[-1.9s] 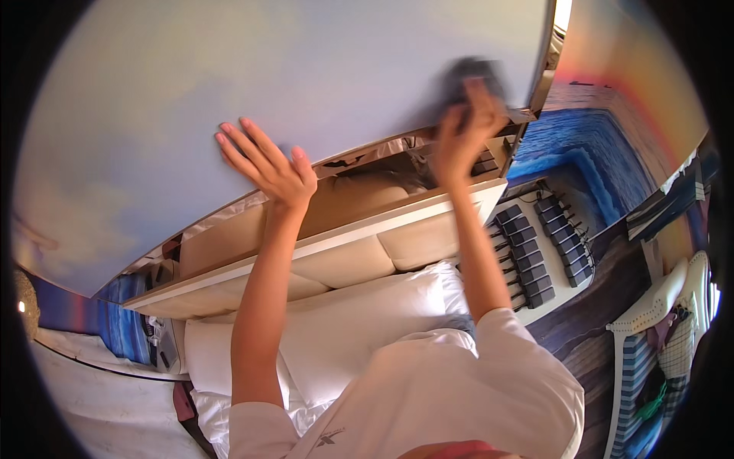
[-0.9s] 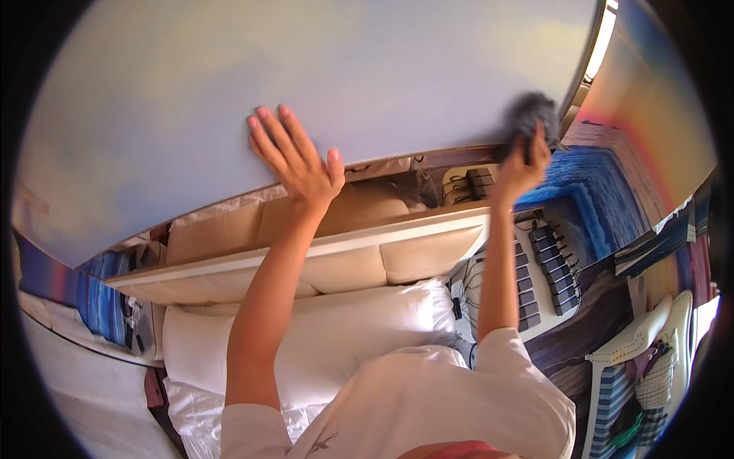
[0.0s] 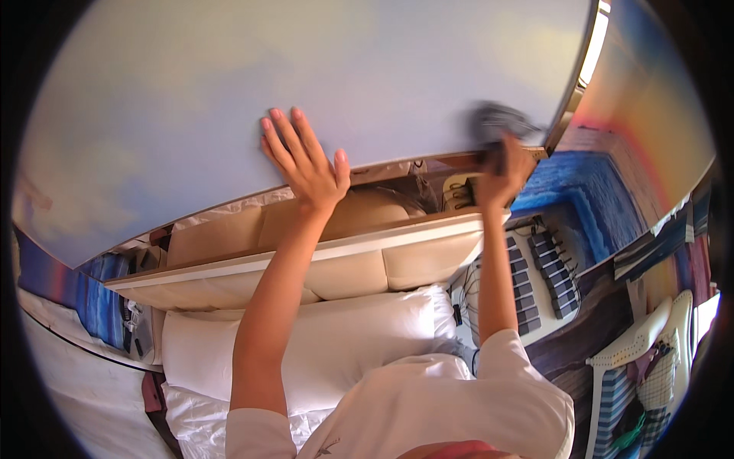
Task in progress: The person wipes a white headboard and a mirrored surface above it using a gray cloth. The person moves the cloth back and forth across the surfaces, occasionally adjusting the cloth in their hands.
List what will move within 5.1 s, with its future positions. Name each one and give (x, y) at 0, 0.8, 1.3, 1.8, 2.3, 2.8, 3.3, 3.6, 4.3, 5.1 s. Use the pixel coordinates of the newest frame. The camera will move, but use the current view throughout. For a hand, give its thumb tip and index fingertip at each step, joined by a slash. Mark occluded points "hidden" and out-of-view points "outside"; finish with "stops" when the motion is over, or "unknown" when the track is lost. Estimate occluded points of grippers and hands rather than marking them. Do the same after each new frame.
gray cloth: (499, 125) (489, 121) (431, 3) (469, 22) (516, 118) (445, 73) (519, 154) (522, 180) (339, 165) (332, 188)
left hand: (338, 148)/(297, 110) (340, 151)/(298, 113) (338, 150)/(301, 113) (339, 150)/(299, 112) (338, 148)/(301, 112) (334, 142)/(294, 110) (328, 149)/(294, 125) (403, 238)/(400, 222) (328, 251)/(340, 239) (321, 241)/(336, 236)
right hand: (495, 152)/(501, 134) (478, 146)/(497, 132) (416, 28)/outside (463, 49)/(473, 25) (512, 139)/(521, 121) (440, 104)/(454, 79) (514, 178)/(523, 156) (526, 185)/(527, 178) (347, 193)/(343, 168) (345, 209)/(340, 186)

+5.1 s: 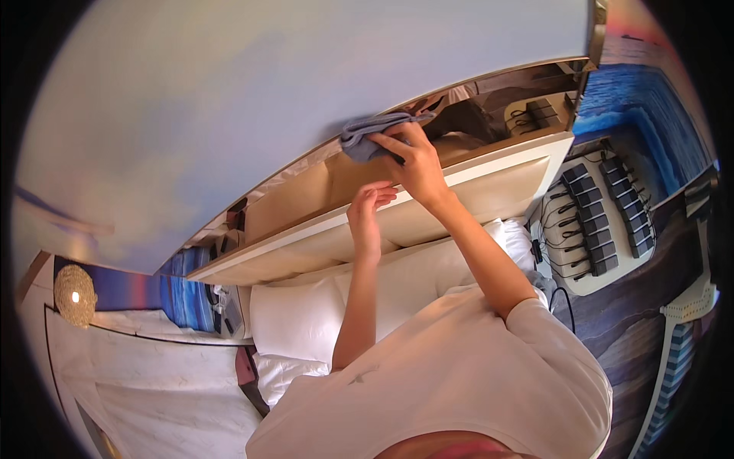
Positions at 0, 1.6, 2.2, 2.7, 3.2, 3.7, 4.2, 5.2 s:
gray cloth: (373, 135) (380, 125) (604, 80) (351, 127) (416, 113) (574, 59) (578, 56) (516, 74)
left hand: (375, 190)/(391, 183) (391, 187)/(407, 184) (487, 147)/(501, 153) (359, 205)/(383, 199) (407, 183)/(428, 182) (538, 147)/(552, 154) (475, 173)/(493, 174) (438, 186)/(446, 182)
right hand: (393, 154)/(380, 132) (395, 140)/(386, 118) (591, 80)/(602, 77) (370, 146)/(359, 124) (435, 129)/(425, 106) (578, 75)/(582, 64) (570, 62)/(578, 61) (522, 94)/(528, 72)

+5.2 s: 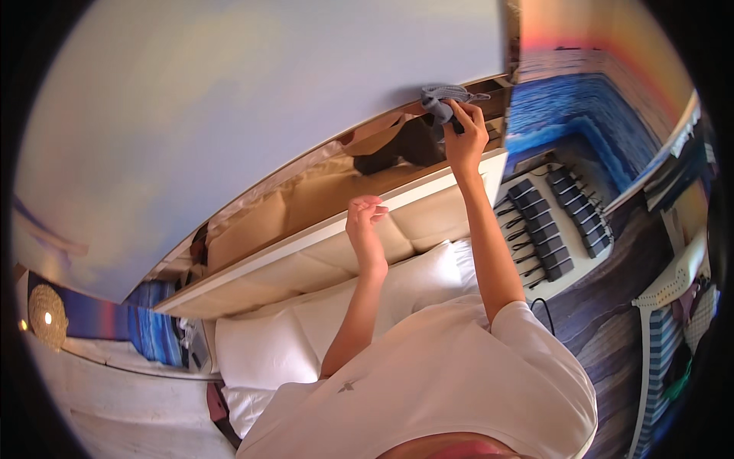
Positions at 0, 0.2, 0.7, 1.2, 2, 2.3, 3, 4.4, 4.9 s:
gray cloth: (443, 102) (522, 76) (529, 104) (524, 111) (515, 115) (514, 110) (506, 119) (518, 127) (538, 137)
left hand: (371, 206)/(379, 203) (433, 188)/(436, 182) (424, 205)/(428, 198) (453, 184)/(455, 179) (453, 186)/(448, 173) (460, 188)/(455, 176) (469, 192)/(467, 182) (466, 201)/(467, 192) (466, 195)/(470, 189)
right hand: (449, 120)/(453, 99) (513, 89)/(523, 82) (514, 107)/(521, 103) (514, 114)/(518, 111) (515, 108)/(507, 111) (519, 106)/(512, 105) (502, 123)/(499, 124) (522, 122)/(518, 122) (548, 126)/(543, 133)

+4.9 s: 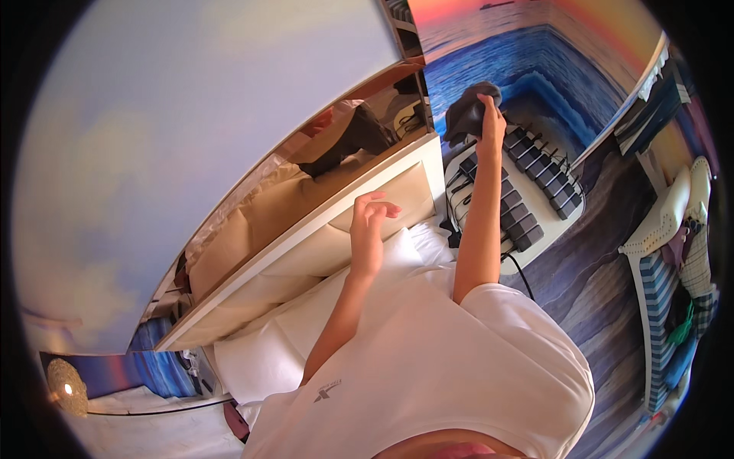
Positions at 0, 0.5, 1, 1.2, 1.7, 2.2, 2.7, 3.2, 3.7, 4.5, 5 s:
gray cloth: (470, 110) (430, 72) (428, 97) (427, 98) (434, 122) (467, 124) (414, 92) (416, 85) (425, 82) (424, 106) (417, 82)
left hand: (381, 207)/(388, 196) (400, 198)/(417, 201) (398, 196)/(416, 201) (407, 202)/(421, 207) (403, 208)/(416, 210) (404, 213)/(413, 209) (403, 213)/(413, 208) (402, 214)/(411, 210) (398, 215)/(409, 209) (400, 211)/(410, 206) (404, 211)/(415, 207)
right hand: (479, 97)/(477, 104) (435, 90)/(436, 88) (426, 98)/(426, 101) (433, 95)/(427, 90) (440, 111)/(437, 106) (470, 106)/(467, 106) (421, 89)/(419, 85) (425, 84)/(423, 77) (433, 86)/(430, 80) (435, 97)/(435, 96) (422, 78)/(424, 80)

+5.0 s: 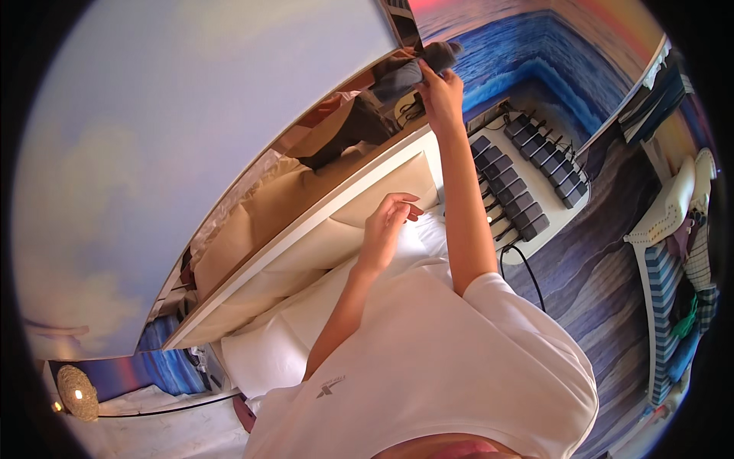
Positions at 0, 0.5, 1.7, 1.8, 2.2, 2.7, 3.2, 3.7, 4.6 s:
gray cloth: (416, 70) (420, 78) (406, 101) (434, 89) (350, 131) (324, 147) (395, 122) (369, 131) (418, 93)
left hand: (406, 205)/(418, 200) (411, 206)/(422, 201) (396, 226)/(407, 221) (385, 229)/(396, 223) (367, 236)/(379, 228) (349, 237)/(360, 230) (369, 227)/(378, 221) (366, 233)/(375, 227) (417, 212)/(424, 207)
right hand: (422, 65)/(423, 67) (427, 73)/(424, 71) (403, 99)/(407, 92) (433, 83)/(433, 78) (352, 128)/(353, 124) (332, 135)/(331, 127) (404, 109)/(405, 104) (383, 121)/(380, 117) (424, 85)/(414, 84)

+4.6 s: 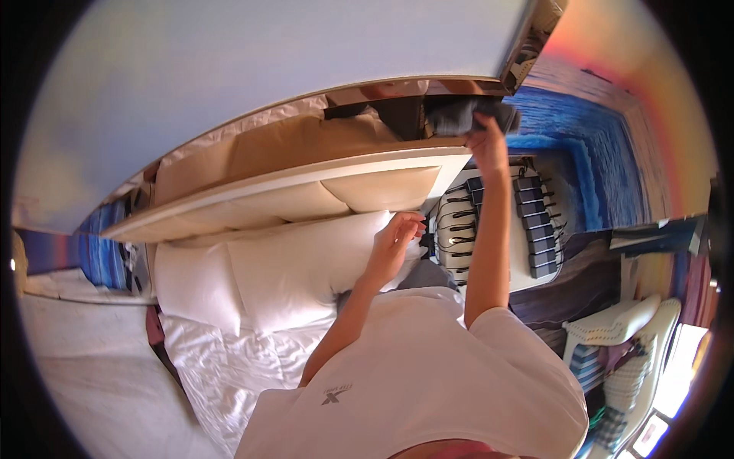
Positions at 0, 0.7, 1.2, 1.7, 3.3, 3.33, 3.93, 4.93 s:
gray cloth: (473, 117) (409, 108) (332, 115) (491, 109) (340, 115) (323, 122) (349, 115) (466, 131)
left hand: (414, 226)/(420, 222) (372, 240)/(382, 236) (296, 247)/(308, 243) (281, 171)/(288, 161) (258, 138)/(273, 141) (256, 140)/(271, 142) (252, 139)/(269, 144) (254, 134)/(272, 138)
right hand: (483, 115)/(474, 107) (408, 108)/(391, 114) (342, 107)/(335, 108) (503, 115)/(492, 105) (331, 118)/(324, 113) (306, 125)/(301, 120) (352, 112)/(343, 106) (477, 126)/(472, 126)

